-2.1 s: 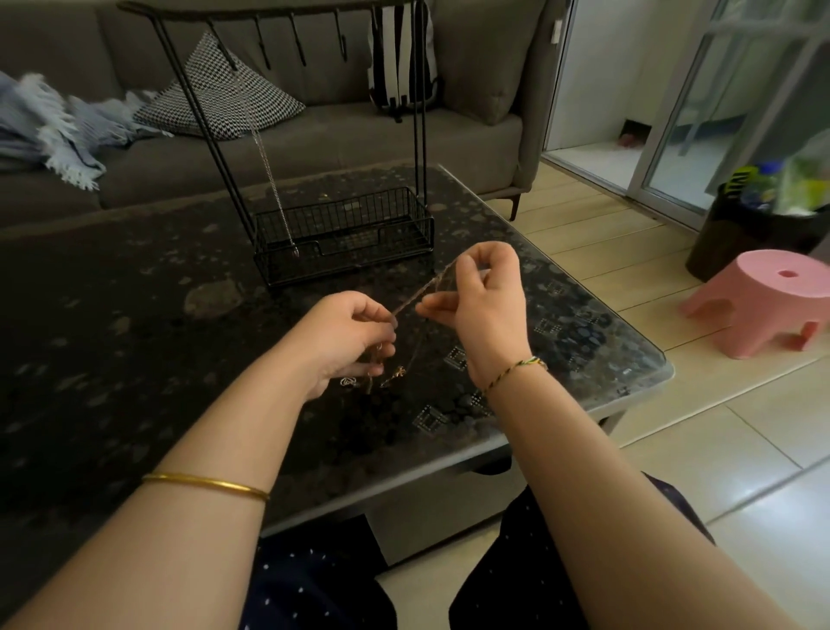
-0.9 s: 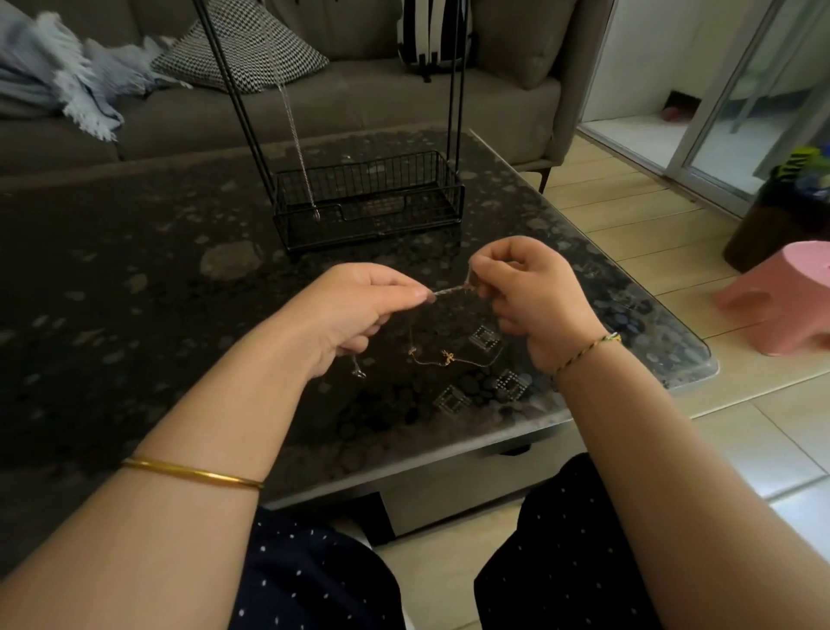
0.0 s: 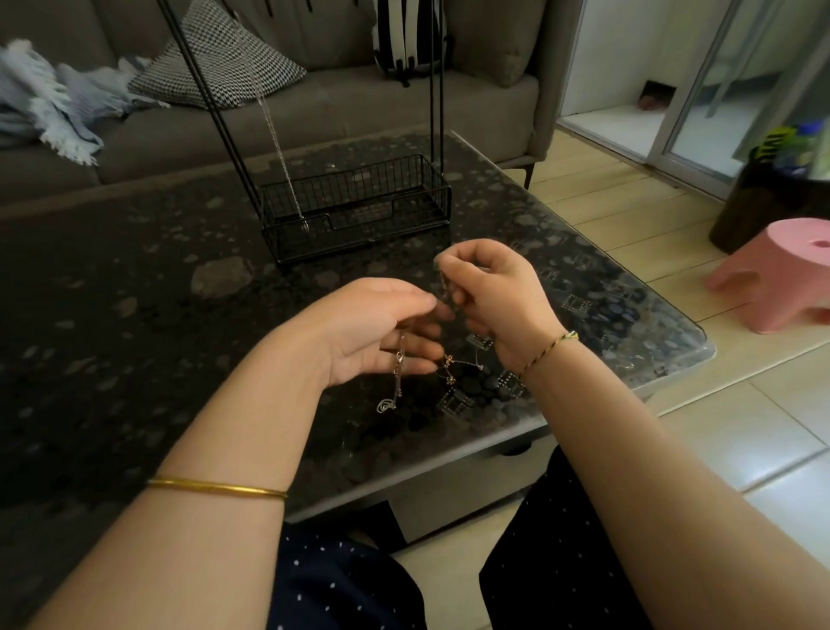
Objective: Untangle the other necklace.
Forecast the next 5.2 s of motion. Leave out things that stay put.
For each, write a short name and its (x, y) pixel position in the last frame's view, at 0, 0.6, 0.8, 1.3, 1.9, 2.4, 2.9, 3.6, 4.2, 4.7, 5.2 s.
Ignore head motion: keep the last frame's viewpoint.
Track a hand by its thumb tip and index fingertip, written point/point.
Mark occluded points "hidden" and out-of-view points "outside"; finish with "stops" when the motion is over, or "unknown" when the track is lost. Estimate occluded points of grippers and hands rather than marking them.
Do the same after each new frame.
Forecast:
tangled thin chain necklaces with pendants: (438, 312) (434, 305) (434, 294) (425, 285) (425, 286) (426, 287) (424, 290) (434, 284) (430, 282) (428, 282) (429, 297)
left hand: (438, 301)/(455, 316) (434, 310)/(451, 299) (424, 300)/(434, 287) (405, 267)/(417, 271) (412, 272)/(423, 270) (424, 286)/(429, 283) (415, 277)/(421, 281) (415, 292)/(428, 298) (412, 282)/(425, 286) (416, 292)/(427, 300) (419, 294)/(430, 295)
right hand: (441, 256)/(438, 262) (441, 272)/(426, 255) (451, 281)/(441, 263) (435, 281)/(438, 285) (432, 283)/(431, 281) (429, 279)/(423, 277) (432, 281)/(427, 276) (459, 257)/(453, 261) (457, 252)/(452, 259) stops

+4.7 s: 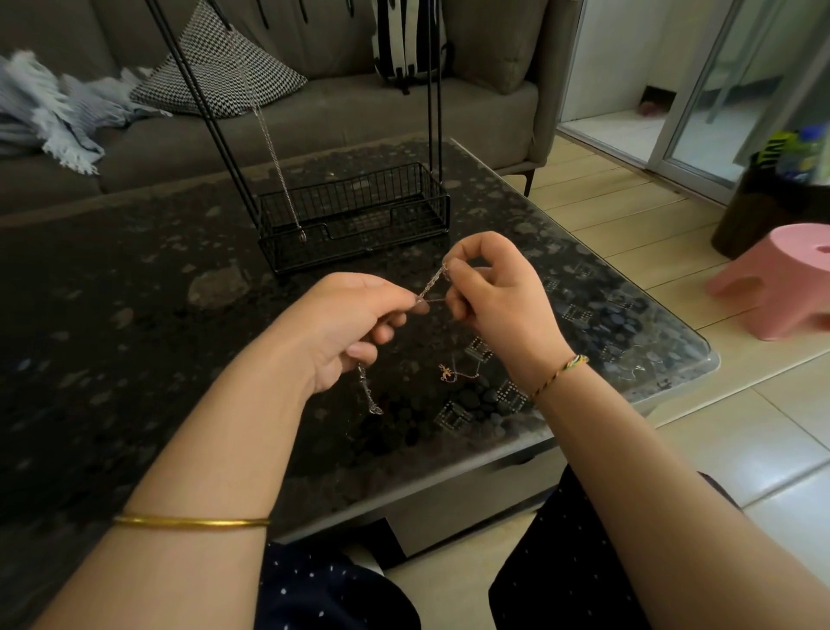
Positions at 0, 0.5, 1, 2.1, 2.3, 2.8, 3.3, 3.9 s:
tangled thin chain necklaces with pendants: (425, 294) (426, 310) (428, 303) (444, 277) (450, 284) (439, 284) (441, 310) (434, 294)
left hand: (413, 304)/(424, 313) (416, 306)/(427, 308) (424, 311)/(430, 312) (388, 309)/(390, 321) (392, 315)/(388, 338) (392, 303)/(399, 332) (447, 356)/(444, 321) (398, 303)/(412, 331)
right hand: (452, 259)/(447, 264) (453, 265)/(445, 267) (456, 257)/(447, 258) (502, 242)/(492, 242) (503, 245)/(494, 244) (491, 240)/(479, 240) (476, 239)/(463, 237) (485, 267)/(474, 266)

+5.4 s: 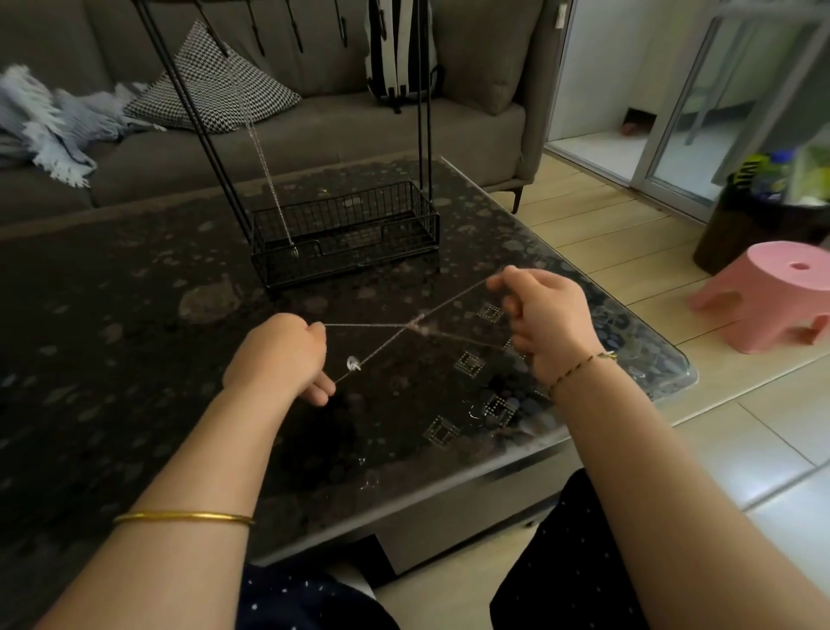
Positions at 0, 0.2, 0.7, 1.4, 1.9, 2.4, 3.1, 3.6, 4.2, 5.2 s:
tangled thin chain necklaces with pendants: (414, 326) (397, 335) (403, 370) (412, 363) (408, 330) (410, 309) stops
left hand: (318, 322)/(313, 350) (294, 318)/(294, 364) (333, 354)/(323, 337) (412, 351)/(405, 358) (391, 341)/(401, 332) (402, 299)/(406, 303) (403, 303)/(406, 286) (418, 315)/(421, 318) (400, 308)/(399, 311) (404, 327)/(411, 323)
right hand: (507, 268)/(486, 283) (498, 281)/(503, 298) (479, 335)/(486, 321) (413, 360)/(417, 348) (429, 308)/(420, 311) (418, 301)/(416, 305) (409, 306)/(409, 306) (419, 298)/(421, 295) (429, 288)/(427, 292) (435, 276)/(427, 273)

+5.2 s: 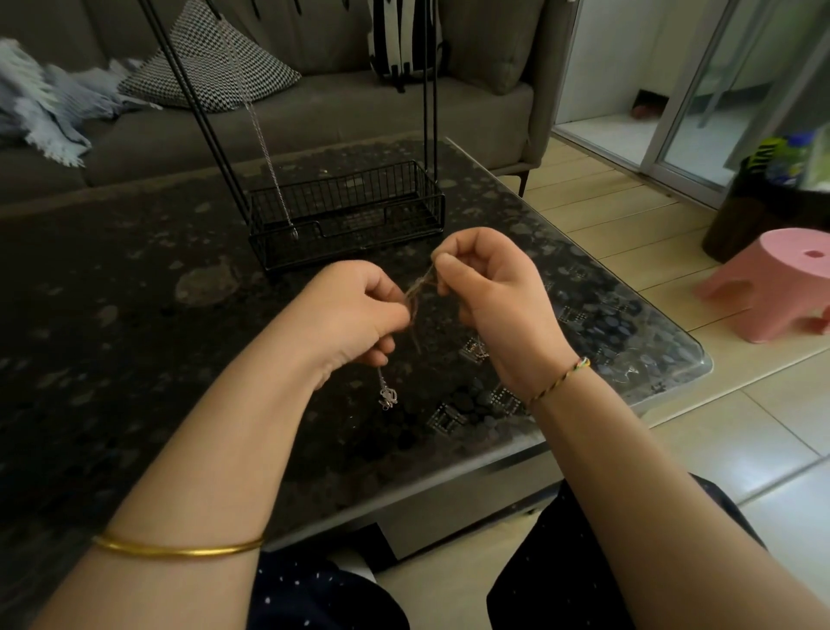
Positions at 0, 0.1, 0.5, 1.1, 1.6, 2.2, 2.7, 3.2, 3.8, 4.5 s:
tangled thin chain necklaces with pendants: (415, 294) (415, 288) (411, 285) (410, 279) (411, 283) (423, 291) (403, 295) (409, 292) (408, 270) (423, 281)
left hand: (408, 311)/(415, 307) (400, 311)/(408, 307) (387, 293)/(391, 288) (376, 294)/(385, 280) (375, 274)/(379, 270) (408, 297)/(424, 298) (386, 261)/(400, 270) (354, 250)/(367, 257) (334, 230)/(350, 234) (363, 256)/(378, 249)
right hand: (440, 258)/(433, 254) (447, 255)/(440, 252) (446, 258)/(442, 257) (461, 258)/(454, 261) (456, 254)/(451, 255) (460, 247)/(454, 247) (437, 268)/(432, 277) (459, 269)/(452, 273) (449, 268)/(449, 273) (457, 244)/(450, 259)

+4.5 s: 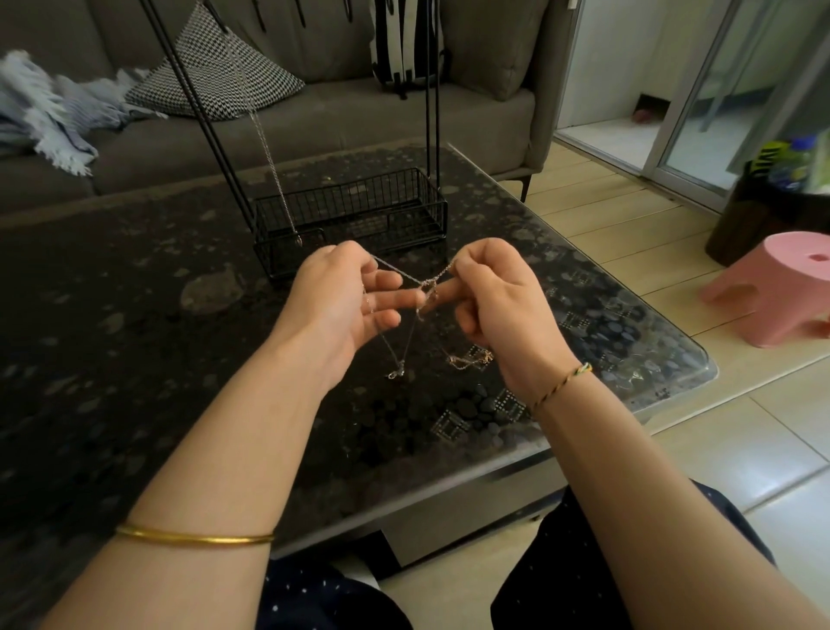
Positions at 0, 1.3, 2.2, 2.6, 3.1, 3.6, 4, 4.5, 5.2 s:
left hand: (367, 264)/(381, 257) (360, 268)/(369, 258) (419, 285)/(427, 275) (415, 279)/(423, 269) (405, 284)/(416, 266) (418, 287)/(424, 284) (416, 308)/(419, 314) (422, 284)/(420, 282) (411, 285)/(425, 286)
right hand: (460, 252)/(453, 267) (424, 276)/(426, 263) (448, 292)/(432, 284) (415, 294)/(419, 276) (432, 270)/(431, 275) (434, 266)/(432, 272) (431, 271)/(428, 280) (424, 266)/(421, 289) (433, 262)/(428, 275)

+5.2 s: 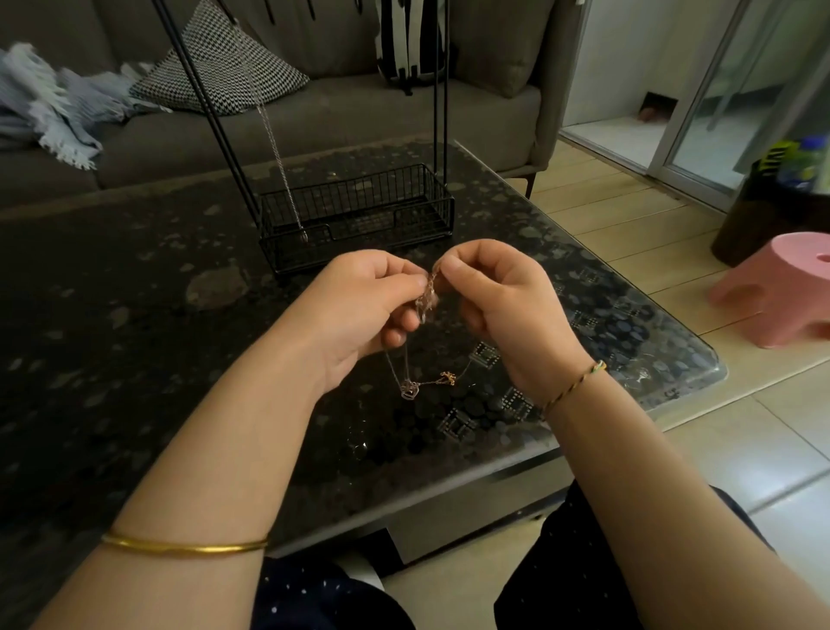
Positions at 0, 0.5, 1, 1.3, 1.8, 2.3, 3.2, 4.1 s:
tangled thin chain necklaces with pendants: (428, 299) (431, 276) (431, 267) (429, 275) (420, 293) (415, 292) (407, 294) (412, 299)
left hand: (420, 281)/(434, 283) (428, 279)/(436, 273) (428, 269)/(426, 265) (415, 269)/(429, 272) (415, 288)/(426, 299) (413, 288)/(415, 290) (406, 269)/(397, 274) (406, 282)/(411, 286)
right hand: (443, 258)/(438, 271) (440, 257)/(437, 275) (439, 259)/(432, 276) (440, 266)/(433, 272) (429, 289)/(427, 285) (426, 284)/(421, 280) (418, 270)/(411, 261) (421, 271)/(405, 272)

